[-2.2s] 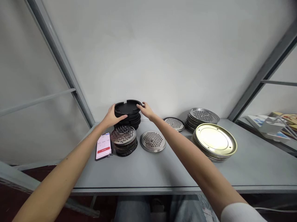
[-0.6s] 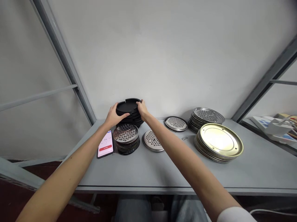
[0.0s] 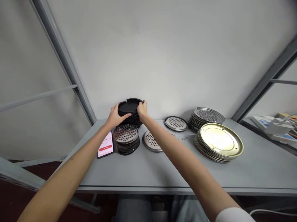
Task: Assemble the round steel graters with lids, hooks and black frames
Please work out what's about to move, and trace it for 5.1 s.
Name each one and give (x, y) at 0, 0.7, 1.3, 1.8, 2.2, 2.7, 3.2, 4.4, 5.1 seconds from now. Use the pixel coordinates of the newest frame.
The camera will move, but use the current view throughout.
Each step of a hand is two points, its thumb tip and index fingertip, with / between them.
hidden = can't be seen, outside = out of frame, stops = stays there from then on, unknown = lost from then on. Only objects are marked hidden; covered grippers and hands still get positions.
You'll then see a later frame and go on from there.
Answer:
perforated steel lid: (154, 140) (154, 140) (154, 140) (158, 139) (157, 139) (159, 140) (161, 138) (162, 138) (164, 135)
left hand: (130, 114)/(120, 102) (131, 114)/(120, 103) (124, 108)/(122, 102) (167, 150)/(160, 132) (164, 151)/(156, 132) (165, 151)/(161, 138) (165, 148)/(162, 136) (164, 150)/(162, 137) (162, 141)/(161, 133)
right hand: (141, 103)/(143, 100) (136, 102)/(140, 100) (151, 104)/(148, 103) (164, 131)/(161, 128) (163, 133)/(161, 130) (163, 135)/(162, 132) (167, 146)/(162, 135) (168, 150)/(163, 139) (169, 140)/(165, 133)

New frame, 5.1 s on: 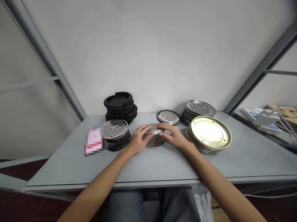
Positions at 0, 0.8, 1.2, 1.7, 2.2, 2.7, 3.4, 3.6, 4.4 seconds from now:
perforated steel lid: (154, 129) (154, 127) (157, 114) (203, 96) (202, 104) (201, 107) stops
round steel grater tray: (155, 141) (155, 141) (155, 141) (155, 141) (155, 141) (160, 144) stops
left hand: (152, 136)/(152, 127) (148, 130)/(148, 124) (147, 131)/(142, 119) (148, 132)/(145, 122) (148, 133)/(145, 122) (156, 145)/(152, 128) (157, 161)/(153, 130) stops
right hand: (159, 135)/(156, 127) (164, 128)/(161, 124) (170, 110)/(168, 108) (216, 96)/(218, 95) (215, 104)/(216, 103) unknown

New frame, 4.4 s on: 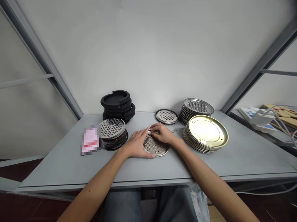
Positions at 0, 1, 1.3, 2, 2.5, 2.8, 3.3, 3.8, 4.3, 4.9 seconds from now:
round steel grater tray: (156, 142) (152, 139) (150, 140) (154, 143) (154, 144) stops
small wire hook: hidden (162, 127) (163, 127) (156, 131) (157, 132) (156, 131) (156, 132) (157, 131) (157, 129) (163, 123)
left hand: (154, 158)/(150, 127) (153, 153)/(146, 127) (154, 149)/(145, 127) (156, 153)/(149, 129) (154, 153)/(150, 131) (154, 154)/(150, 131) (154, 154)/(150, 131) (154, 154)/(150, 131) (154, 156)/(151, 131) (153, 158)/(151, 132)
right hand: (153, 134)/(151, 135) (165, 128)/(163, 128) (165, 128)/(164, 127) (157, 129)/(154, 131) (158, 130)/(155, 131) (158, 130)/(156, 131) (158, 130)/(157, 131) (158, 130)/(158, 131) (158, 130)/(158, 130) (161, 122)/(162, 122)

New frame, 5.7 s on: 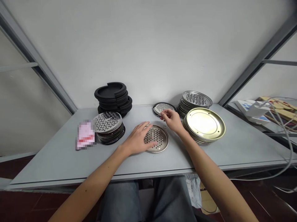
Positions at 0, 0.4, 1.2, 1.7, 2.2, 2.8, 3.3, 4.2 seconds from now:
round steel grater tray: (155, 139) (148, 136) (148, 136) (148, 137) (147, 137) stops
small wire hook: (162, 117) (168, 109) (155, 125) (157, 126) (157, 126) (165, 125) (157, 126) (160, 125)
left hand: (156, 144)/(153, 125) (148, 151)/(149, 128) (157, 145)/(147, 123) (158, 146)/(147, 122) (157, 146)/(147, 123) (155, 146)/(144, 123) unknown
right hand: (160, 113)/(160, 114) (169, 106)/(167, 104) (156, 126)/(154, 128) (157, 126)/(155, 120) (158, 126)/(154, 121) (165, 123)/(160, 118) (158, 125)/(154, 124) (162, 123)/(159, 122)

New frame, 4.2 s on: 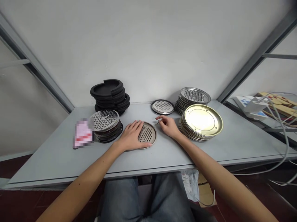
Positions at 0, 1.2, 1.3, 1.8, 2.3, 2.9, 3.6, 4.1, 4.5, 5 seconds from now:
round steel grater tray: (143, 134) (148, 133) (148, 133) (149, 133) (149, 133) (149, 133) (150, 134) (150, 133) (145, 132) (146, 131)
small wire hook: (158, 123) (151, 125) (151, 125) (152, 122) (153, 125) hidden hidden (153, 121) (161, 120) (152, 120)
right hand: (160, 121)/(157, 120) (152, 125)/(152, 126) (152, 125)/(153, 127) (153, 122)/(153, 123) (155, 125)/(154, 127) (154, 124)/(153, 126) (154, 123)/(154, 125) (156, 119)/(155, 120) (166, 115)/(162, 112) (166, 119)/(159, 112)

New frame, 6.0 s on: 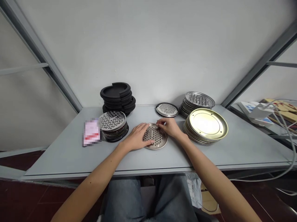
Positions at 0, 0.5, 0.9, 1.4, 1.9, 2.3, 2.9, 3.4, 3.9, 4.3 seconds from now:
small wire hook: (158, 125) (158, 125) hidden hidden hidden hidden (162, 124) (165, 123) (156, 127) (157, 127)
left hand: (154, 142)/(149, 124) (153, 142)/(150, 126) (154, 143)/(149, 125) (154, 142)/(149, 125) (153, 141)/(149, 125) (153, 142)/(149, 125) (153, 142)/(149, 125) (153, 142)/(149, 125) (154, 148)/(150, 123) (154, 149)/(148, 121)
right hand: (158, 124)/(157, 125) (158, 126)/(158, 127) (159, 125)/(158, 126) (160, 124)/(159, 125) (159, 125)/(158, 126) (159, 125)/(158, 126) (160, 123)/(160, 124) (167, 121)/(167, 123) (157, 127)/(156, 128) (158, 127)/(157, 128)

